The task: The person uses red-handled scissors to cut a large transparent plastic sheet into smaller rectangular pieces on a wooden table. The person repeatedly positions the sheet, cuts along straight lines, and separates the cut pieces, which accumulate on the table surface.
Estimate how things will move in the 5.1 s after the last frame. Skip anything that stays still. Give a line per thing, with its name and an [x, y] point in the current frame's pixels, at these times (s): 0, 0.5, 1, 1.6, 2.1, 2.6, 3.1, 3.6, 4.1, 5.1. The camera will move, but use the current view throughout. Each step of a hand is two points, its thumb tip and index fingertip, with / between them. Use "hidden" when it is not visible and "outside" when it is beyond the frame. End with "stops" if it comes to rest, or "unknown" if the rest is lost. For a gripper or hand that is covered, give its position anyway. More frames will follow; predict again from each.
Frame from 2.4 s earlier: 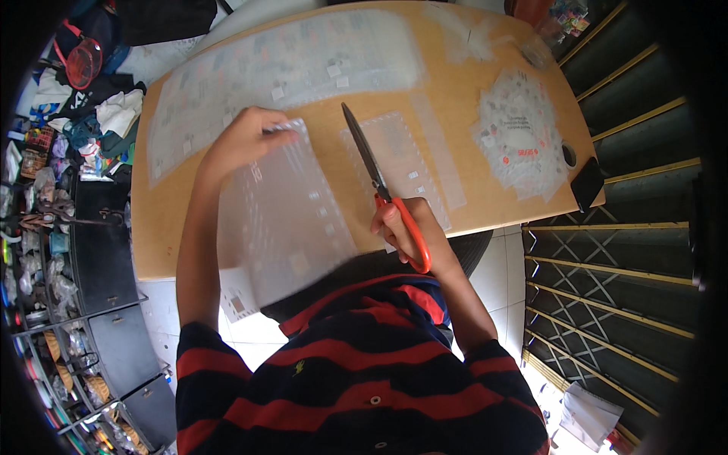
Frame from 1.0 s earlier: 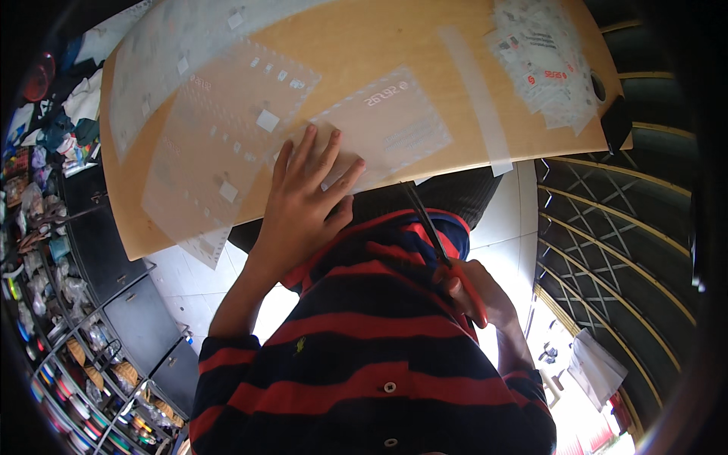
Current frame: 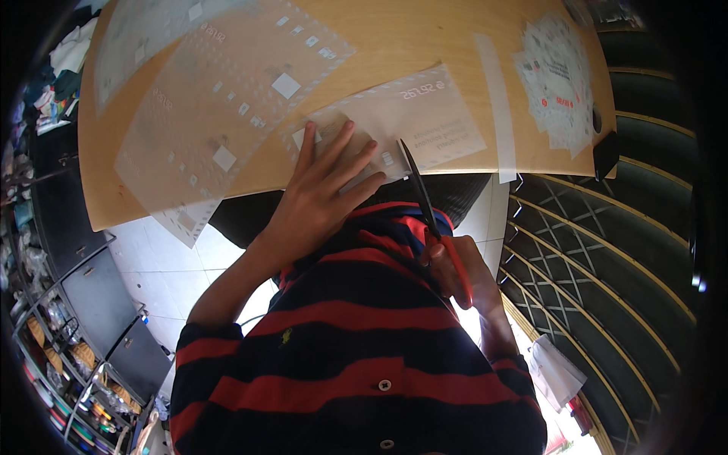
red-handled scissors: [436, 232] [433, 226] [428, 219] [427, 212] [429, 205] [428, 198] [426, 192] [418, 181] [407, 190] [523, 226]
small transparent printed sheet: [387, 131] [385, 135] [382, 132] [376, 140] [378, 141] [382, 152] [380, 156] [351, 167] [309, 138] [564, 53]
cut transparent label piece: hidden hidden hidden hidden hidden hidden hidden [438, 130] [438, 130] [562, 54]
left hand: [353, 192]/[375, 180] [357, 194]/[372, 185] [350, 192]/[374, 185] [357, 194]/[374, 189] [365, 199]/[375, 194] [364, 203]/[382, 199] [368, 210]/[381, 201] [363, 216]/[376, 203] [311, 171]/[323, 157] [545, 30]/[539, 9]
right hand: [433, 244]/[428, 269] [426, 238]/[425, 265] [423, 229]/[421, 258] [427, 231]/[418, 243] [415, 219]/[428, 241] [421, 207]/[420, 234] [420, 198]/[418, 231] [419, 182]/[411, 225] [419, 202]/[402, 231] [543, 259]/[482, 242]

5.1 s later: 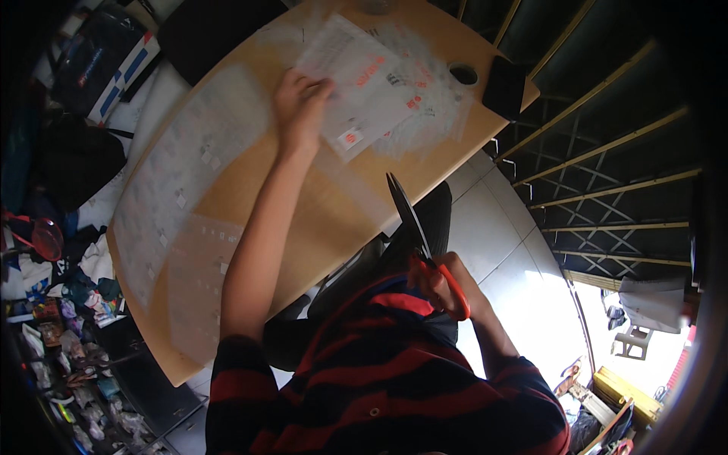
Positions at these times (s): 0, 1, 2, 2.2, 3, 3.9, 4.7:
red-handled scissors: [429, 257] [433, 242] [372, 296] [376, 303] [398, 286] [376, 311] [356, 301]
large transparent printed sheet: [202, 284] [202, 284] [202, 295] [222, 294] [242, 270] [249, 279] [257, 278]
narrow plastic offcut strip: [355, 189] [296, 88] hidden hidden hidden hidden hidden
left hand: [330, 84]/[317, 71] [275, 66]/[277, 68] [212, 259]/[188, 248] [250, 247]/[218, 231] [304, 216]/[297, 183] [294, 209]/[293, 184] [293, 199]/[290, 180]
right hand: [443, 279]/[419, 288] [437, 260]/[422, 272] [371, 325]/[374, 301] [376, 332]/[384, 312] [412, 302]/[404, 312] [368, 340]/[393, 321] [342, 325]/[376, 320]

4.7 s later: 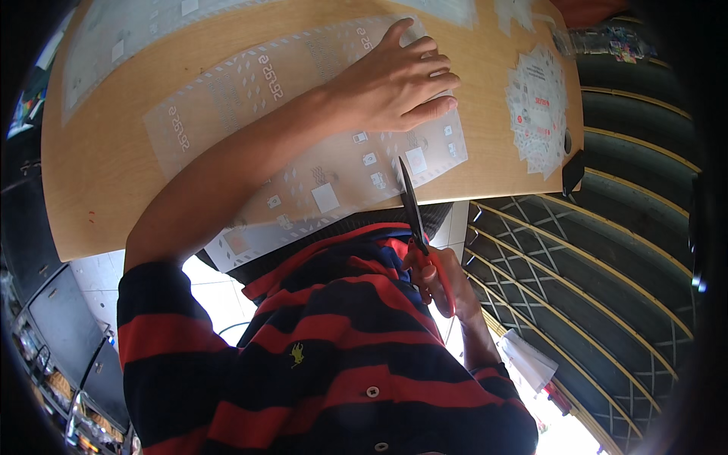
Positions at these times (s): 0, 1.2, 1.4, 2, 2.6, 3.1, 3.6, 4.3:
red-handled scissors: [423, 245] [422, 232] [420, 229] [415, 237] [421, 222] [421, 211] [419, 210] [424, 202]
large transparent printed sheet: [309, 146] [314, 139] [310, 141] [333, 135] [315, 134] [310, 137] [299, 139] [303, 142]
left hand: [444, 104]/[452, 85] [450, 82]/[449, 58] [446, 63]/[446, 59] [369, 126]/[358, 59] [367, 152]/[365, 64] [368, 151]/[362, 61] [369, 151]/[354, 60] [375, 148]/[362, 60]
right hand: [432, 273]/[409, 268] [425, 251]/[409, 260] [419, 240]/[413, 268] [413, 245]/[406, 274] [417, 237]/[414, 264] [418, 229]/[414, 254] [417, 215]/[415, 246] [421, 192]/[415, 246]

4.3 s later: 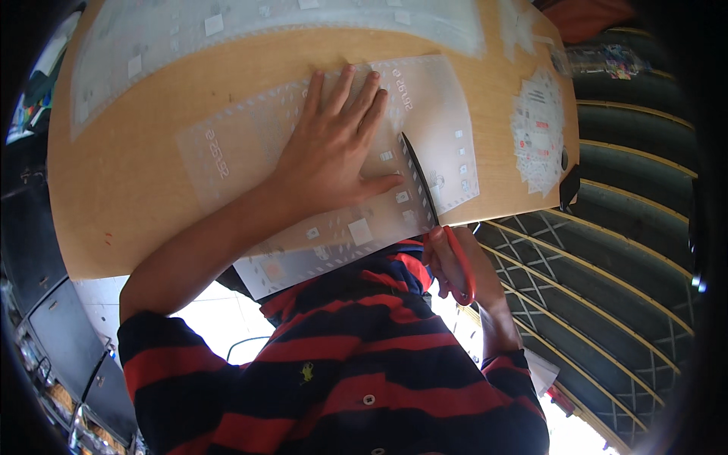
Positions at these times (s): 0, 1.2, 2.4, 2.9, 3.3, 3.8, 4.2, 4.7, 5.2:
red-handled scissors: [438, 225] [433, 196] [428, 162] [412, 116] [407, 103] [471, 116] [498, 167] [474, 239] [467, 235]
large transparent printed sheet: [332, 173] [333, 168] [323, 165] [298, 171] [294, 170] [286, 161] [276, 133] stops
small transparent printed sheet: hidden hidden hidden [424, 84] [424, 84] [424, 84] [424, 84] [437, 151] [441, 148]
left hand: [394, 176]/[383, 93] [395, 179]/[382, 94] [391, 172]/[377, 99] [388, 165]/[372, 94] [386, 170]/[371, 96] [351, 166]/[375, 112] [379, 129]/[387, 95] [415, 162]/[414, 154] [400, 176]/[423, 157]
right hand: [437, 217]/[430, 265] [447, 180]/[444, 247] [437, 150]/[451, 218] [410, 104]/[439, 169] [396, 96]/[437, 155] [484, 121]/[451, 169] [516, 179]/[456, 187] [480, 267]/[451, 246] [450, 260]/[473, 241]

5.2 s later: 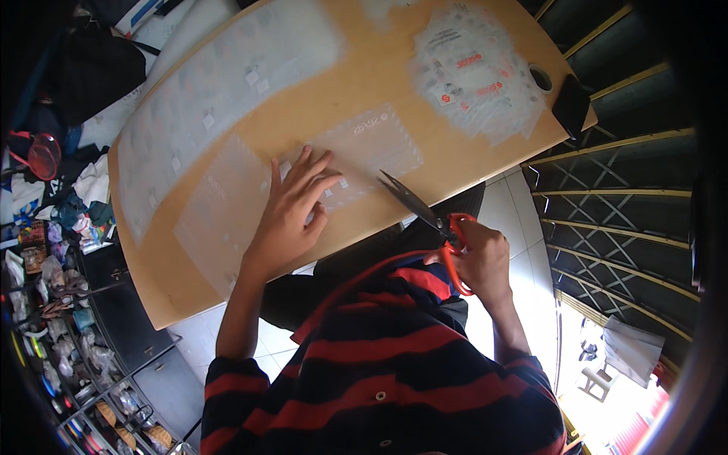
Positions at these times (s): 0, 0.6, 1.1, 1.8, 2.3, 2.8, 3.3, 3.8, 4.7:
red-handled scissors: [441, 227] [446, 200] [405, 160] [451, 145] [432, 138] [427, 223] [423, 257] [430, 251] [416, 251]
small transparent printed sheet: [350, 162] [357, 155] [335, 159] [340, 144] [342, 144] [342, 152] [334, 202] [318, 167] [314, 193]
left hand: [323, 205]/[336, 179] [331, 159]/[328, 130] [323, 160]/[318, 132] [319, 153]/[304, 120] [339, 168]/[312, 123] [342, 171]/[318, 131] [321, 177]/[299, 132] [313, 170]/[296, 128] [299, 169]/[305, 139]
right hand: [424, 261]/[457, 231] [512, 196]/[418, 218] [463, 135]/[387, 148] [491, 120]/[462, 116] [466, 104]/[431, 121] [430, 232]/[422, 266] [415, 287]/[425, 289] [426, 271]/[435, 285] [405, 283]/[420, 272]

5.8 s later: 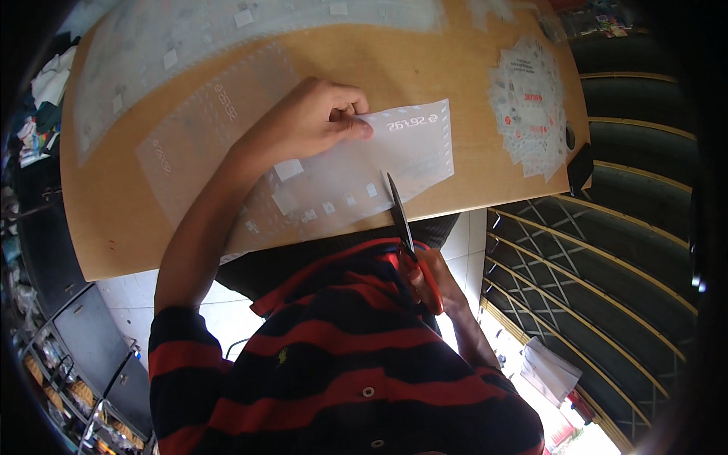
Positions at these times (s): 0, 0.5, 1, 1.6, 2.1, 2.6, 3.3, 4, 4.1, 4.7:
red-handled scissors: [412, 250] [410, 249] [408, 250] [406, 245] [407, 240] [405, 236] [402, 235] [418, 247] [427, 242] [561, 169]
small transparent printed sheet: [364, 168] [368, 167] [377, 182] [380, 181] [382, 189] [375, 185] [345, 200] [357, 201] [370, 214] [528, 138]
left hand: [368, 132]/[357, 126] [368, 132]/[358, 126] [376, 148]/[366, 136] [384, 149]/[374, 141] [390, 151]/[384, 148] [377, 144]/[380, 139] [377, 160]/[370, 157] [376, 156]/[370, 153] [389, 175]/[386, 170] [386, 218]/[410, 191]
right hand: [417, 276]/[411, 275] [400, 270]/[411, 279] [403, 273]/[404, 270] [385, 266]/[399, 263] [389, 259]/[397, 260] [388, 257]/[401, 259] [383, 252]/[397, 262] [385, 265]/[389, 260] [390, 257]/[396, 255] [539, 159]/[532, 162]

